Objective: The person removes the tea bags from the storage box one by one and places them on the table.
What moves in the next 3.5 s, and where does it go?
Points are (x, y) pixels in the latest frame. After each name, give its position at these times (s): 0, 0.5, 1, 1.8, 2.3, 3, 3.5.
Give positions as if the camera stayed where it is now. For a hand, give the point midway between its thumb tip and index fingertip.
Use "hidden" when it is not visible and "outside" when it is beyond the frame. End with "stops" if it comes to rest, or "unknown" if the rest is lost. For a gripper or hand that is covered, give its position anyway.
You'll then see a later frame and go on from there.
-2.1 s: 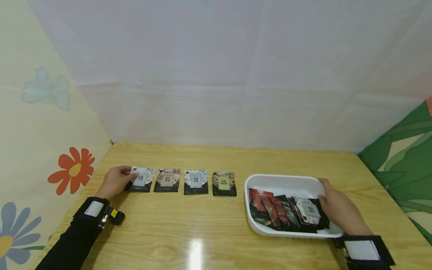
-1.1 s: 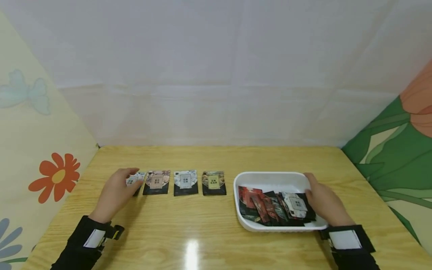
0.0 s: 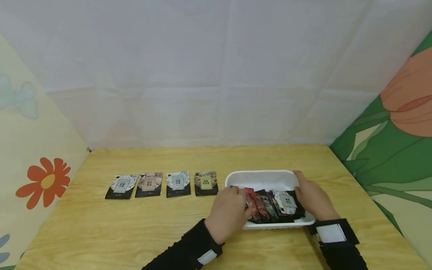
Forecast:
red and black tea bag: (248, 193) (248, 193) (248, 193) (235, 189) (252, 188) (235, 174) (202, 159)
left hand: (258, 204) (265, 202) (263, 199) (262, 201) (261, 181) (243, 170) (215, 154)

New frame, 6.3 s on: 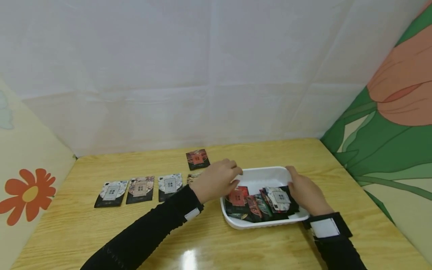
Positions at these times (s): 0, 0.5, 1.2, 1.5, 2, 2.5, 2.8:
crimson and black tea bag: (238, 199) (240, 200) (243, 202) (244, 201) (247, 194) (230, 177) (194, 152)

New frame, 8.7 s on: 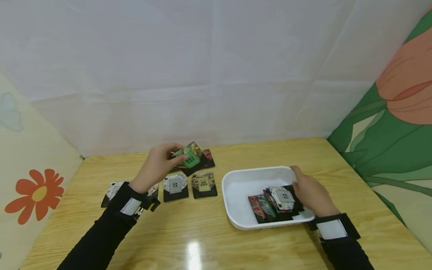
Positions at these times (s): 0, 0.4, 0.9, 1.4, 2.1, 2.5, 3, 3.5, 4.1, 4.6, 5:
green and black tea bag: hidden (158, 153) (142, 155) (145, 159) (145, 162) (146, 162) stops

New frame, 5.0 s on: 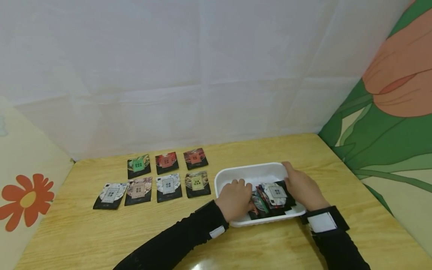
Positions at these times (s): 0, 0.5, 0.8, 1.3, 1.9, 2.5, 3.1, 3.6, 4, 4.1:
red and black tea bag: (253, 209) (253, 211) (254, 208) (252, 198) (240, 183) (200, 168) (133, 154) (110, 159) (104, 165) (104, 165)
left hand: (259, 202) (260, 203) (260, 207) (258, 194) (247, 182) (206, 166) (137, 153) (114, 156) (106, 163) (107, 164)

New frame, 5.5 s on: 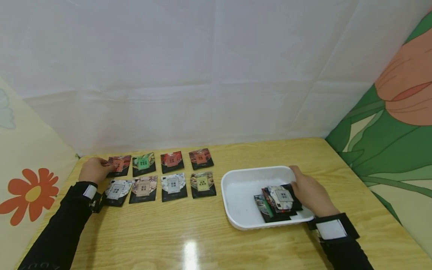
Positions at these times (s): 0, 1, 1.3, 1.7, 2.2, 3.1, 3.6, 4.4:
left hand: (118, 167) (170, 159) (204, 174) (257, 201) (284, 206) (287, 197) (286, 199) (285, 203)

